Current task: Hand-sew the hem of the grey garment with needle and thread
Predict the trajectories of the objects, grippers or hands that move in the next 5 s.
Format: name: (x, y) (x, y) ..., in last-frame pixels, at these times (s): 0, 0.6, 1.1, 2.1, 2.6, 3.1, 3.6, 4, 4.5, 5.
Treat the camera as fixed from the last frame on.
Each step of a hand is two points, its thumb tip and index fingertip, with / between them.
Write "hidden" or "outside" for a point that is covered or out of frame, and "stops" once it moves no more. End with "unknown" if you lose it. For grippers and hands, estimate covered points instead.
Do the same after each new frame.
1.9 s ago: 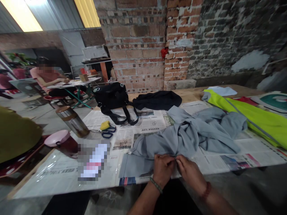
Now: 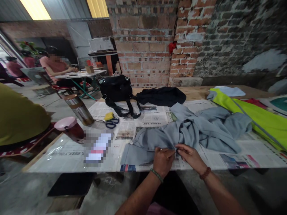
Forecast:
sewing needle with thread: (175, 150) (175, 152) (176, 149) (178, 146) (179, 143) (170, 126) (183, 110) (193, 104) (205, 95) (211, 93)
left hand: (174, 154)/(177, 154) (174, 155)/(177, 157) (174, 154)/(177, 156) (171, 155)/(171, 158) (170, 156)/(174, 154) (169, 153)/(173, 151) (169, 153)/(173, 153) stops
right hand: (178, 151)/(175, 147) (176, 152)/(175, 152) (178, 147)/(175, 148) (179, 142)/(180, 145) (181, 141)/(182, 140) (171, 128)/(169, 127) (184, 110)/(183, 110) (195, 104)/(194, 103) (207, 96)/(204, 95) (213, 94)/(211, 92)

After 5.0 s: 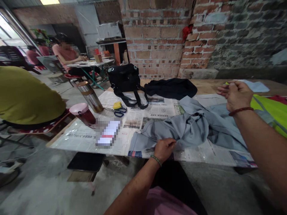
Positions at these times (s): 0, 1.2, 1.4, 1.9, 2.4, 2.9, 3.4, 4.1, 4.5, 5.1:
sewing needle with thread: (229, 84) (178, 139) (179, 140) (179, 140) (176, 138) (177, 134) (179, 139) (175, 140) (180, 141) (178, 123)
left hand: (175, 144)/(178, 144) (175, 145)/(178, 144) (176, 145)/(179, 144) (176, 144)/(179, 144) (175, 143)/(179, 143) (174, 142)/(177, 142) (174, 143)/(175, 135) (174, 143)/(175, 135) (175, 143)/(176, 147) (176, 144)/(177, 146)
right hand: (231, 85)/(228, 83) (184, 135)/(179, 137) (184, 136)/(180, 138) (183, 136)/(179, 139) (177, 135)/(173, 135) (180, 133)/(174, 129) (184, 145)/(179, 137) (178, 141)/(175, 141) (186, 145)/(182, 143) (179, 124)/(178, 123)

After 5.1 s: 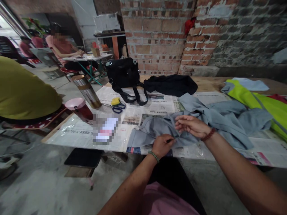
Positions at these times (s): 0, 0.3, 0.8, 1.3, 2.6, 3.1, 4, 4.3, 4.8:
sewing needle with thread: (178, 119) (180, 108) (182, 97) (186, 88) (179, 146) (178, 144) (177, 141) stops
right hand: (178, 121)/(177, 120) (181, 109)/(180, 108) (183, 98)/(182, 97) (187, 89)/(186, 87) (181, 149)/(178, 150) (180, 147)/(177, 150) (179, 143)/(176, 144) (180, 143)/(178, 141) (192, 137)/(189, 135)

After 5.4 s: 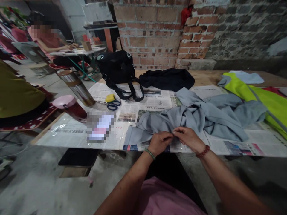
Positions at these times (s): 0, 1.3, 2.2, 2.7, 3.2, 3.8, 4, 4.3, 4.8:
sewing needle with thread: (173, 133) (172, 109) (179, 86) (190, 91) (199, 89) (181, 125) (175, 132) (174, 133) (179, 131)
right hand: (173, 132)/(172, 134) (172, 112)/(173, 110) (180, 85)/(180, 86) (192, 89)/(193, 90) (201, 88)/(202, 89) (186, 125)/(182, 125) (179, 136)/(175, 133) (177, 134)/(174, 134) (183, 132)/(182, 132)

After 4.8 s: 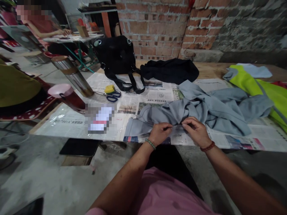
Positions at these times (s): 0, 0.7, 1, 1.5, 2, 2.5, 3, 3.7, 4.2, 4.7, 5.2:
sewing needle with thread: (180, 124) (188, 87) (193, 68) (195, 74) (180, 112) (179, 112) (176, 113) (173, 122) (174, 125) (174, 126) (170, 126)
left hand: (170, 129)/(174, 128) (170, 129)/(174, 128) (171, 129)/(174, 128) (171, 129)/(174, 128) (173, 134)/(175, 128) (122, 129)/(126, 132) (170, 131)/(170, 125) (170, 132)/(172, 132) stops
right hand: (184, 125)/(183, 125) (188, 89)/(189, 84) (195, 70)/(194, 67) (198, 64)/(197, 61) (181, 114)/(179, 112) (181, 114)/(178, 113) (179, 115)/(175, 113) (177, 122)/(171, 123) (178, 125)/(173, 127) (176, 124)/(171, 125) (171, 126)/(168, 120)

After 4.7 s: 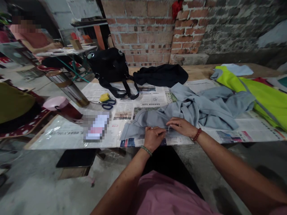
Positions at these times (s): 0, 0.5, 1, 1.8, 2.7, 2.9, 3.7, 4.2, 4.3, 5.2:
sewing needle with thread: (169, 128) (165, 128) (167, 131) (170, 135) (171, 99) (172, 92) (181, 74) (185, 73) (182, 77) (166, 137)
left hand: (165, 133)/(167, 133) (165, 132)/(167, 132) (165, 132)/(166, 134) (163, 135)/(165, 136) (159, 134)/(162, 124) (159, 134)/(162, 124) (159, 135)/(162, 125) (159, 135)/(163, 125) (159, 135)/(163, 125) (162, 134)/(165, 133)
right hand: (170, 125)/(166, 127) (166, 128)/(162, 122) (171, 134)/(168, 130) (174, 139)/(170, 138) (173, 99)/(173, 100) (174, 91)/(174, 93) (182, 73)/(182, 74) (187, 70)/(187, 72) (183, 77)/(183, 78) (168, 139)/(167, 142)

